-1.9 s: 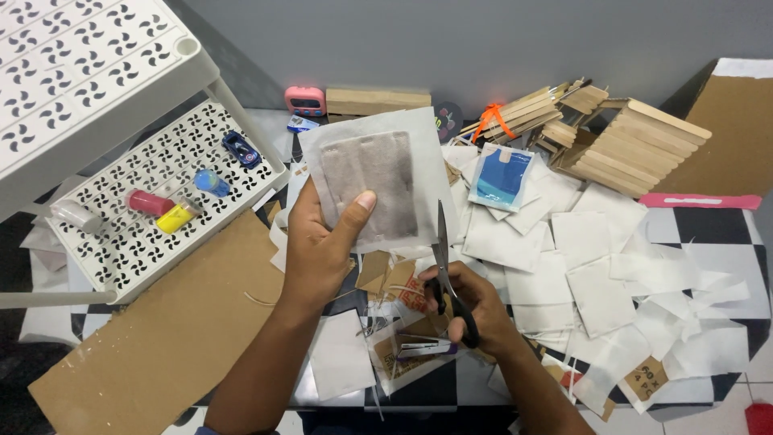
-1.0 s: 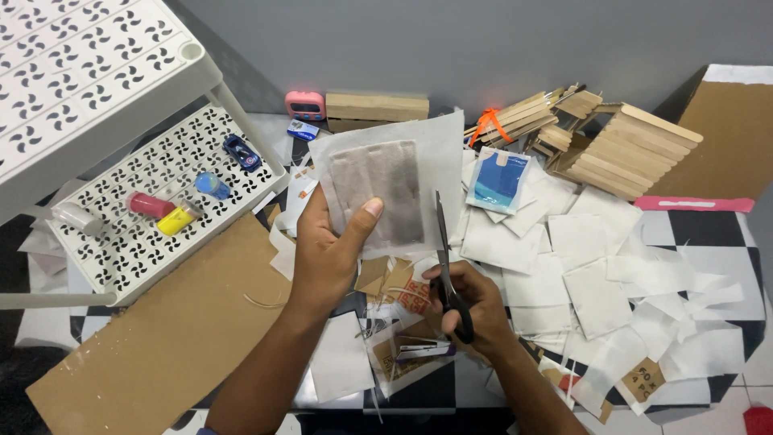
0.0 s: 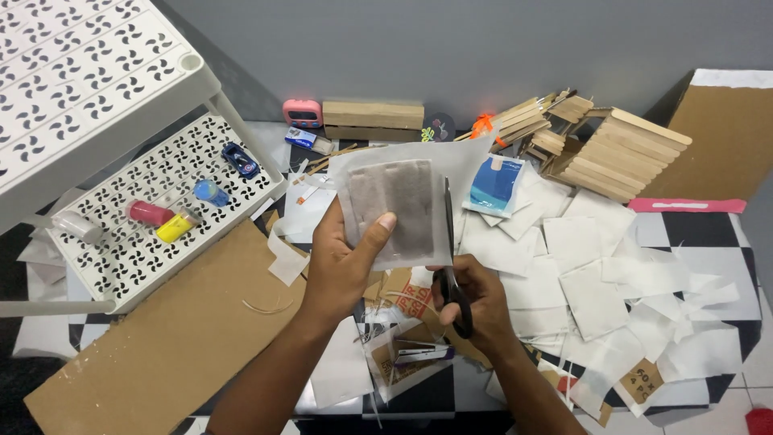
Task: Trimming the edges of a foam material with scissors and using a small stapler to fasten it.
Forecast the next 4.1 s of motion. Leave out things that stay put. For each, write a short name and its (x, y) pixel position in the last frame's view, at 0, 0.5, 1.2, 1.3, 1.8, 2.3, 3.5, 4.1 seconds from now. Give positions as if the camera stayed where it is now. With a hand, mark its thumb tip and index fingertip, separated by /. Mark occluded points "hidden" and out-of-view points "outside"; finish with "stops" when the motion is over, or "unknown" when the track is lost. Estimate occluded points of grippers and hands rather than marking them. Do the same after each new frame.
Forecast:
white foam pouch with cardboard insert: (394, 208) (406, 215) (411, 219) (406, 212) (385, 154) (385, 154) (389, 158) (397, 169)
black-handled scissors: (451, 260) (462, 249) (506, 222) (507, 223) (455, 267) (452, 257) (455, 252) (460, 246)
left hand: (390, 216)/(386, 199) (404, 222)/(402, 207) (410, 223)/(408, 209) (403, 217)/(398, 205) (383, 171)/(371, 133) (379, 171)/(372, 136) (383, 176)/(374, 143) (391, 186)/(383, 162)
right hand: (439, 322)/(434, 270) (447, 315)/(442, 260) (474, 285)/(477, 226) (482, 299)/(479, 223) (450, 335)/(431, 262) (445, 330)/(426, 259) (438, 323)/(432, 258) (437, 323)/(436, 252)

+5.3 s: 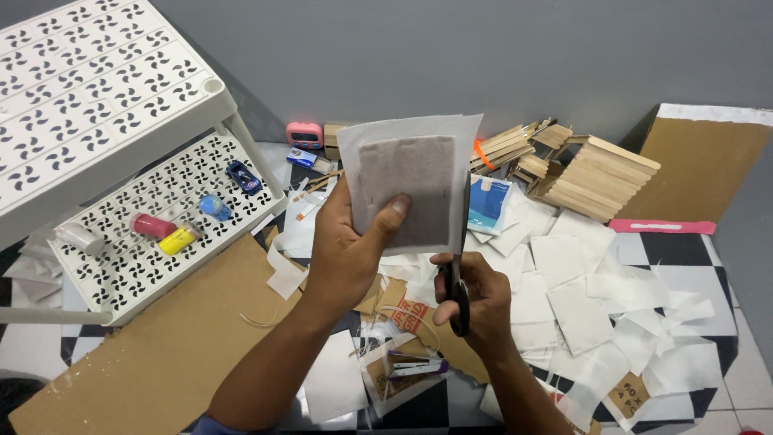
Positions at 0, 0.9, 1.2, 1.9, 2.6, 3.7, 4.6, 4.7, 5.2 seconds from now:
white foam pouch with cardboard insert: (408, 187) (423, 198) (424, 199) (428, 204) (440, 208) (426, 227) (385, 229) (385, 231) (378, 236)
black-handled scissors: (460, 254) (470, 247) (471, 245) (479, 241) (492, 234) (494, 212) (452, 206) (446, 204) (447, 214)
left hand: (403, 203)/(395, 184) (415, 211)/(410, 193) (417, 212)/(412, 193) (423, 217)/(420, 202) (430, 223)/(427, 204) (421, 240)/(418, 226) (392, 248)/(375, 229) stops
right hand: (434, 324)/(437, 263) (443, 315)/(447, 256) (443, 309)/(449, 259) (451, 312)/(456, 257) (461, 313)/(463, 253) (449, 257)/(472, 220) (416, 228)/(427, 203) (414, 234)/(424, 208) (413, 247)/(425, 218)

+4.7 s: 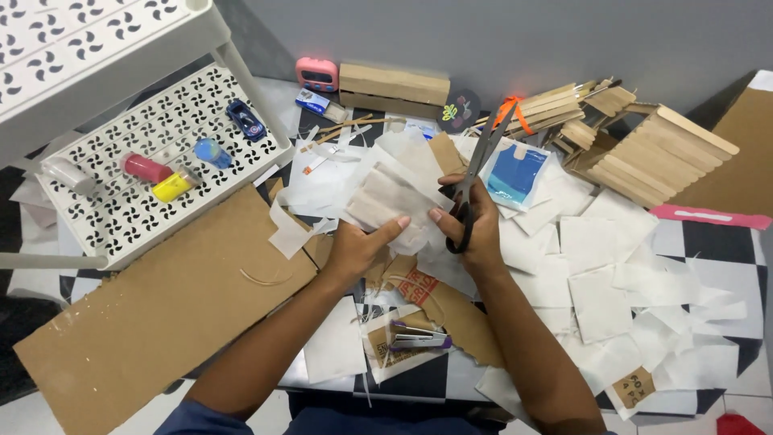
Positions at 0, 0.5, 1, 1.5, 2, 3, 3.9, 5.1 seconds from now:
white foam pouch with cardboard insert: (397, 199) (389, 204) (401, 211) (398, 214) (357, 130) (397, 122) stops
black-handled scissors: (471, 176) (470, 187) (470, 190) (470, 192) (439, 220) (453, 211) stops
left hand: (411, 223)/(392, 195) (408, 223)/(388, 195) (367, 207)/(384, 206) (383, 224)/(387, 195) (350, 152)/(331, 117) (388, 143)/(373, 104) stops
right hand: (431, 208)/(445, 178) (427, 220)/(444, 189) (435, 225)/(448, 194) (433, 225)/(447, 190) (426, 282)/(413, 213) (434, 272)/(427, 211) (436, 275)/(425, 211) (431, 265)/(429, 216)

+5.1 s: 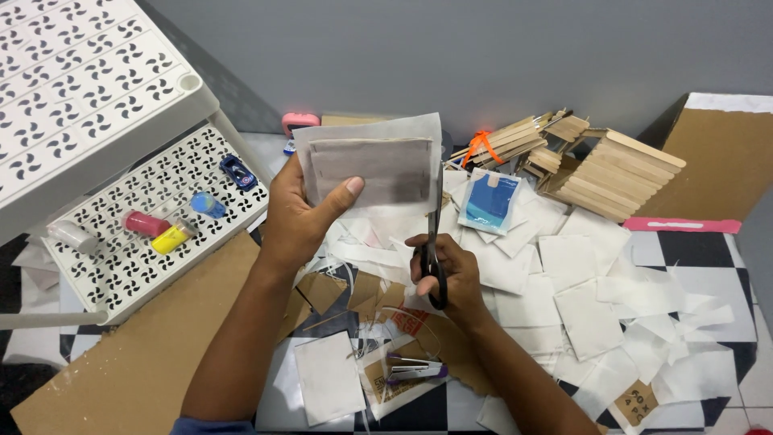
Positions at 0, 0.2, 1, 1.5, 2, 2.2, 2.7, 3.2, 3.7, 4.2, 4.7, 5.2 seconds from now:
white foam pouch with cardboard insert: (370, 167) (376, 172) (386, 181) (389, 183) (391, 188) (393, 191) (398, 197) (399, 200) (403, 208) (404, 178) (411, 207) (327, 146)
black-handled scissors: (435, 236) (438, 236) (445, 231) (448, 228) (452, 229) (454, 228) (458, 230) (459, 231) (462, 230) (517, 185) (484, 147) (472, 168)
left hand: (360, 183)/(347, 154) (366, 184)/(354, 158) (374, 193)/(365, 167) (375, 194)/(366, 168) (379, 196)/(370, 171) (381, 199)/(373, 175) (388, 204)/(381, 185) (383, 209)/(380, 187) (384, 216)/(381, 194) (393, 196)/(385, 176) (401, 233)/(410, 190) (323, 145)/(311, 117)
right hand: (416, 291)/(411, 245) (420, 292)/(412, 242) (425, 288)/(420, 239) (423, 287)/(422, 239) (425, 284)/(427, 238) (426, 284)/(428, 236) (431, 284)/(433, 239) (430, 283)/(436, 242) (434, 282)/(441, 242) (443, 199)/(475, 168) (441, 205)/(451, 150) (457, 235)/(438, 167)

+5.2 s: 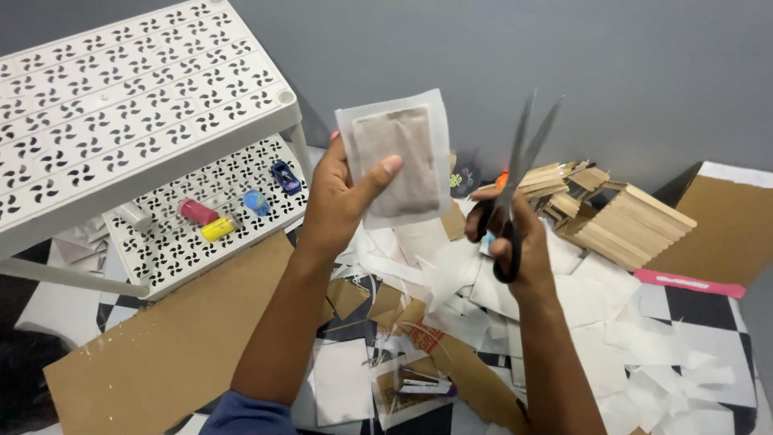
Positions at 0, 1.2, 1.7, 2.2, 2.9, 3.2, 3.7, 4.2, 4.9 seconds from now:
white foam pouch with cardboard insert: (395, 160) (389, 233) (405, 237) (409, 238) (412, 242) (412, 239) (414, 239) (422, 244) (427, 250)
black-handled scissors: (510, 196) (445, 309) (453, 322) (455, 321) (460, 323) (459, 323) (458, 321) (462, 317) (466, 312)
left hand: (395, 158)/(385, 134) (385, 226)/(375, 199) (401, 229)/(393, 214) (407, 230)/(398, 215) (411, 233)/(402, 218) (413, 228)/(402, 215) (412, 229)/(401, 216) (420, 236)/(409, 221) (426, 242)/(417, 228)
right hand: (493, 250)/(477, 192) (441, 365)/(424, 317) (450, 378)/(428, 324) (451, 376)/(431, 323) (455, 381)/(434, 329) (451, 379)/(436, 330) (443, 369)/(440, 330) (449, 368)/(440, 329) (449, 358)/(444, 321)

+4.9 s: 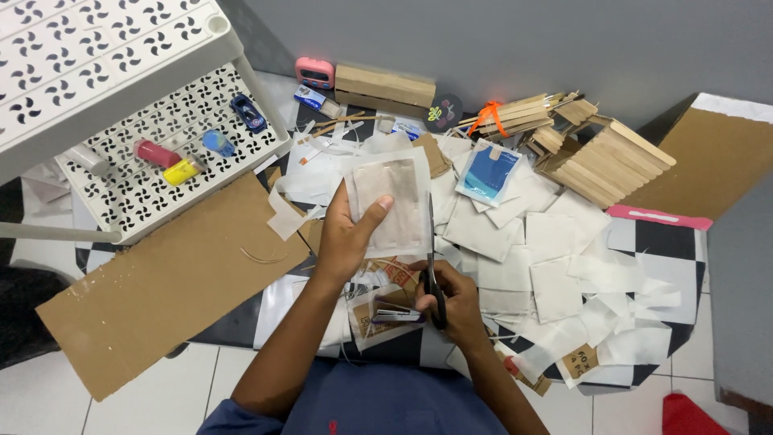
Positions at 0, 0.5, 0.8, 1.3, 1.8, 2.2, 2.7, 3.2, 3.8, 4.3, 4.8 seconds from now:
white foam pouch with cardboard insert: (388, 204) (394, 210) (398, 215) (400, 221) (404, 227) (406, 231) (407, 235) (412, 243) (372, 211) (363, 207) (377, 218)
black-handled scissors: (432, 260) (436, 259) (437, 258) (438, 255) (442, 255) (443, 256) (445, 255) (449, 253) (455, 250) (443, 251) (444, 253)
left hand: (386, 197)/(378, 181) (392, 200)/(385, 186) (396, 206)/(389, 192) (398, 211)/(391, 199) (406, 215)/(398, 203) (405, 216)/(397, 206) (409, 225)/(400, 213) (409, 232)/(402, 220) (366, 205)/(355, 191) (353, 204)/(335, 188) (372, 214)/(363, 199)
right hand: (412, 305)/(412, 268) (413, 301)/(413, 268) (417, 303)/(414, 270) (417, 302)/(415, 269) (418, 299)/(420, 268) (420, 298)/(422, 269) (423, 298)/(424, 267) (429, 296)/(430, 266) (436, 270)/(458, 249) (449, 279)/(460, 256) (441, 276)/(449, 250)

